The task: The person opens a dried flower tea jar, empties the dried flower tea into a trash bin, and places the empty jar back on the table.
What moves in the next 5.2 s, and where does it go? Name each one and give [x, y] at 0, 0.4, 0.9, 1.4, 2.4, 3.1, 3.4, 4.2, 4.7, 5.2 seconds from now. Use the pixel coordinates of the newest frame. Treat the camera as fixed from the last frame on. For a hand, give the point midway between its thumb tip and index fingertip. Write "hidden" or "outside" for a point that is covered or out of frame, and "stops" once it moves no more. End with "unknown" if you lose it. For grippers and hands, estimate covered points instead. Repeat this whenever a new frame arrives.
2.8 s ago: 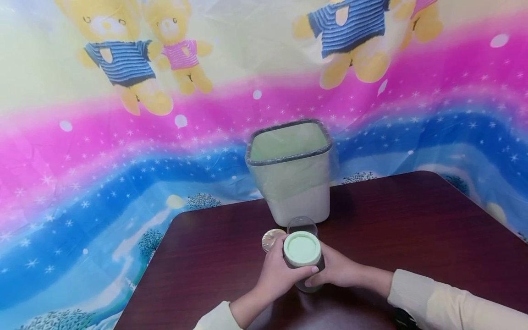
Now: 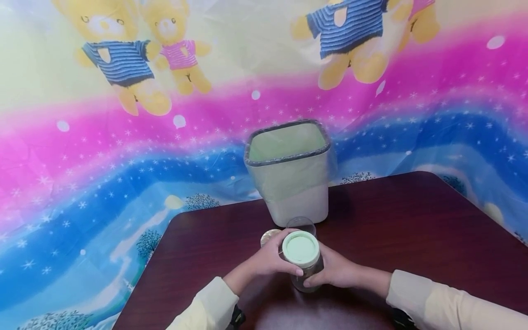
light green jar lid: [300, 248] [301, 248] [300, 247] [301, 248] [300, 248] [300, 249] [300, 249] [300, 248] [294, 240] [274, 237]
left hand: [306, 252] [308, 252] [310, 251] [308, 249] [308, 253] [308, 252] [304, 250] [308, 251] [301, 243] [281, 238]

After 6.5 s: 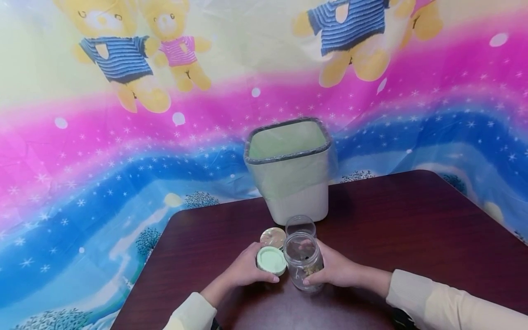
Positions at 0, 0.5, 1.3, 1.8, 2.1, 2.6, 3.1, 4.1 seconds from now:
left hand: [277, 263] [280, 268] [279, 275] [279, 274] [277, 269] [269, 238] [255, 189] [249, 145]

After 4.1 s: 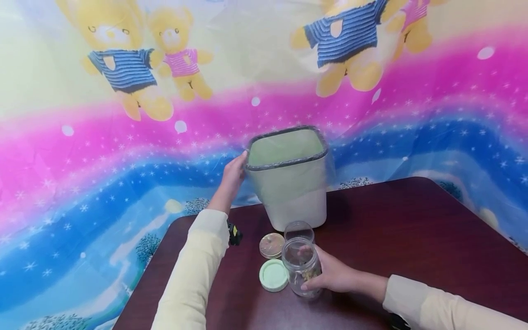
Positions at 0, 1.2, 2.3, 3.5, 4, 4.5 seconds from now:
tall clear tea jar: [302, 269] [304, 268] [340, 218] [338, 123] [327, 114] [321, 118]
right hand: [304, 269] [305, 268] [339, 217] [340, 121] [331, 116] [327, 115]

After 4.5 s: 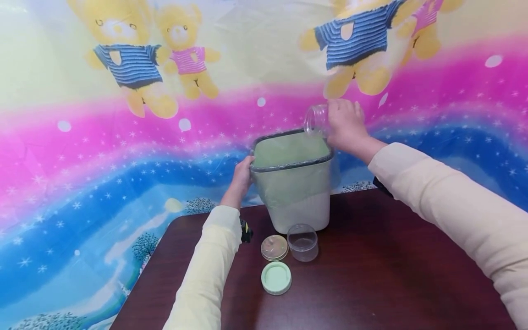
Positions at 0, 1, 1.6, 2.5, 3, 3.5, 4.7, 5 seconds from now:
tall clear tea jar: [328, 120] [330, 122] [329, 123] [327, 124] [325, 124] [323, 126] [315, 129] [313, 131]
right hand: [335, 118] [330, 121] [328, 125] [324, 126] [320, 126] [321, 129] [313, 132] [311, 136]

